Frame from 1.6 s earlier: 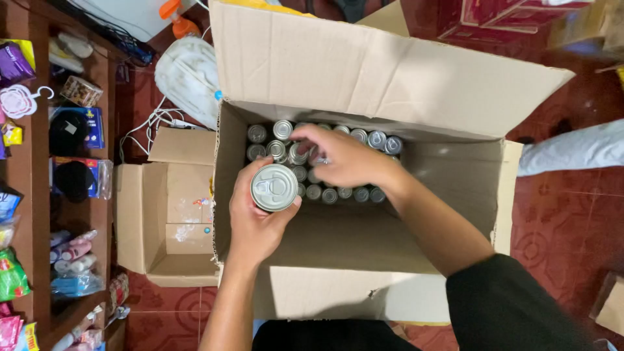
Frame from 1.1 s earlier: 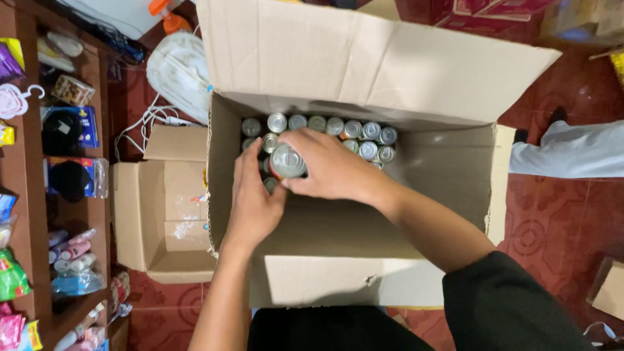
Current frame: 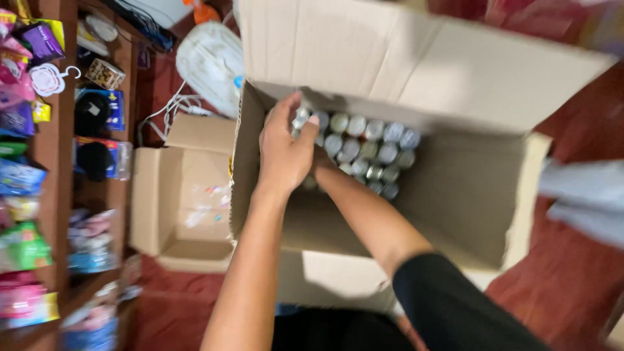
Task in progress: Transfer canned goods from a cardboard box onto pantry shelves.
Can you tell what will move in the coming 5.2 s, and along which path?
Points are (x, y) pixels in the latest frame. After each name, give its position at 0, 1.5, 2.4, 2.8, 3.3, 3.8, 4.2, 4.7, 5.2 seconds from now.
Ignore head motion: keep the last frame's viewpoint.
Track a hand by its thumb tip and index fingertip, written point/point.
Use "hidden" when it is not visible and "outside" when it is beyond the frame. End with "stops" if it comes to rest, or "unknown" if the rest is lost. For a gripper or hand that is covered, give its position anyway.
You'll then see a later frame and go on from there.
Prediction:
left hand: (312, 120)/(298, 93) outside outside outside outside outside outside outside outside
right hand: (285, 142)/(286, 126) outside outside outside outside outside outside outside outside

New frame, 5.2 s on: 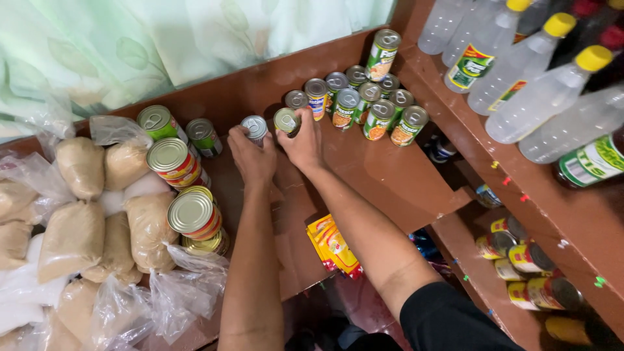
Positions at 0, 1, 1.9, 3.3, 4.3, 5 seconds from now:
white-label tuna can: (253, 131) (404, 179) outside hidden hidden outside
gold-lidded can with yellow and red label: (287, 123) (452, 199) outside hidden outside hidden
left hand: (268, 134)/(247, 129) (423, 205)/(416, 172) outside unknown
right hand: (279, 129)/(296, 114) (445, 210)/(490, 196) outside unknown

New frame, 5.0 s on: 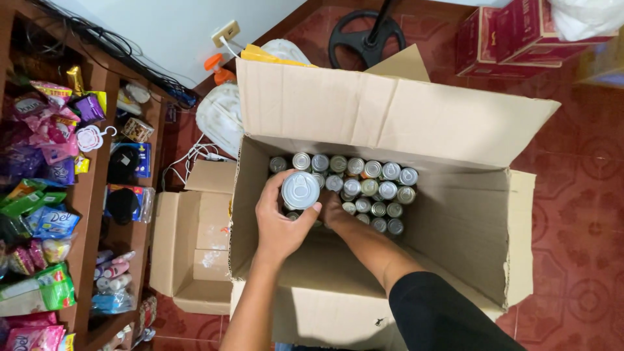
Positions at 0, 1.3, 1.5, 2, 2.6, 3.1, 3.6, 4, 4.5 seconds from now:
white-label tuna can: (299, 192) (313, 189) (313, 192) hidden hidden hidden hidden hidden hidden
left hand: (316, 204)/(294, 173) (316, 208)/(309, 167) (299, 216)/(298, 180) (287, 200)/(284, 174) (314, 204)/(312, 177) (330, 227)/(324, 198) (196, 274)/(167, 244) outside outside
right hand: (306, 215)/(304, 202) (310, 206)/(316, 183) (309, 218)/(314, 189) (310, 196)/(314, 183) (325, 202)/(332, 190) (340, 201)/(356, 196) (182, 190)/(222, 193) outside outside

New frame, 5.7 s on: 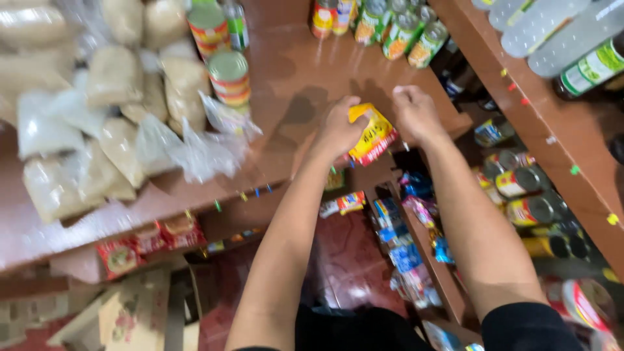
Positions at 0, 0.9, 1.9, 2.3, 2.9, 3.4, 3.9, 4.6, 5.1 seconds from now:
green can with silver lid: (370, 22) (370, 22) (370, 22) (378, 31) (375, 44) (388, 58) (449, 103) outside outside
green can with gold lid: (400, 35) (400, 35) (400, 35) (397, 38) (401, 43) (418, 59) (494, 115) outside outside
left hand: (367, 114)/(358, 100) (364, 78)/(358, 66) (369, 58)/(367, 36) (374, 54)/(368, 33) (376, 62)/(367, 35) (391, 76)/(385, 46) (449, 118)/(448, 87) (602, 340)/outside outside
right hand: (398, 92)/(397, 97) (387, 62)/(399, 53) (384, 53)/(398, 48) (381, 56)/(399, 51) (386, 57)/(410, 46) (402, 71)/(431, 61) (474, 117)/(508, 113) outside outside

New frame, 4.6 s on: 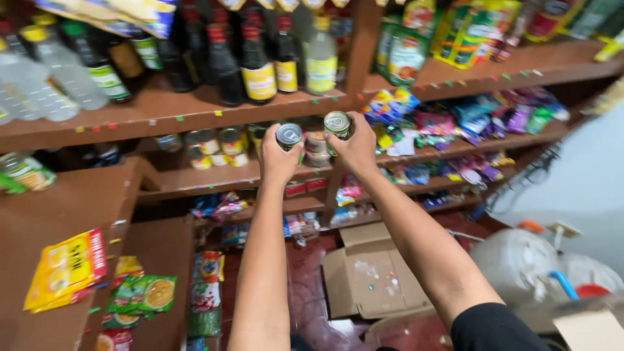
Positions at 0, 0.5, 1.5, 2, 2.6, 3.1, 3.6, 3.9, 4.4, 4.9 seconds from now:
green can with silver lid: (288, 137) (420, 144) outside outside outside outside outside outside outside hidden
green can with gold lid: (336, 128) (476, 146) outside outside hidden hidden hidden hidden hidden hidden
left hand: (300, 144)/(280, 124) (433, 155)/(418, 128) outside outside outside outside outside outside outside outside
right hand: (327, 134)/(345, 116) (466, 151)/(497, 138) outside outside outside outside outside outside outside outside

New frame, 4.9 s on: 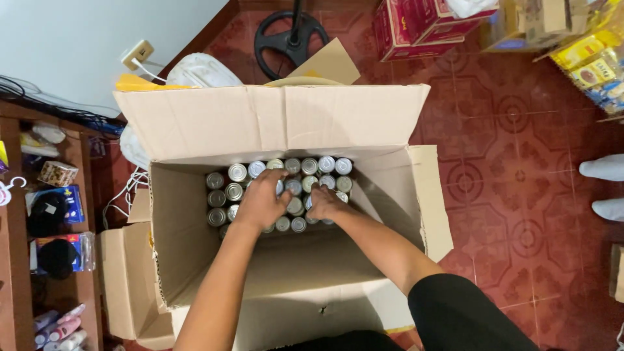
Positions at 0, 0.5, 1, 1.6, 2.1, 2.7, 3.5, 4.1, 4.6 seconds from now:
left hand: (291, 192)/(285, 173) (289, 189)/(281, 174) (283, 189)/(275, 173) (231, 211)/(214, 201) outside outside unknown
right hand: (310, 216)/(315, 189) (314, 211)/(313, 190) (312, 203)/(313, 178) (244, 185)/(263, 187) outside outside outside unknown

